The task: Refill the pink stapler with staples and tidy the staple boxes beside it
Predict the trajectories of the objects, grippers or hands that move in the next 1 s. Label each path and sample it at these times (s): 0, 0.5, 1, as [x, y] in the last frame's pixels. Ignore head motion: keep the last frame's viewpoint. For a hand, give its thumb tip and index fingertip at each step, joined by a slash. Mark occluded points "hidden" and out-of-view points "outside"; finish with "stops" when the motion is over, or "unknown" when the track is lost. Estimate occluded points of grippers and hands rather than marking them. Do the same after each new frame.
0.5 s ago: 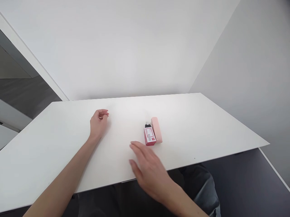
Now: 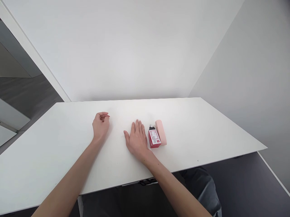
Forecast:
pink stapler: [161, 132] [168, 130] [188, 124]
red and white staple box: [155, 139] [162, 136] [183, 130]
small black staple remover: [152, 128] [157, 126] [176, 122]
right hand: [125, 132]/[133, 123] [136, 129]/[143, 121] [157, 124]/[161, 117]

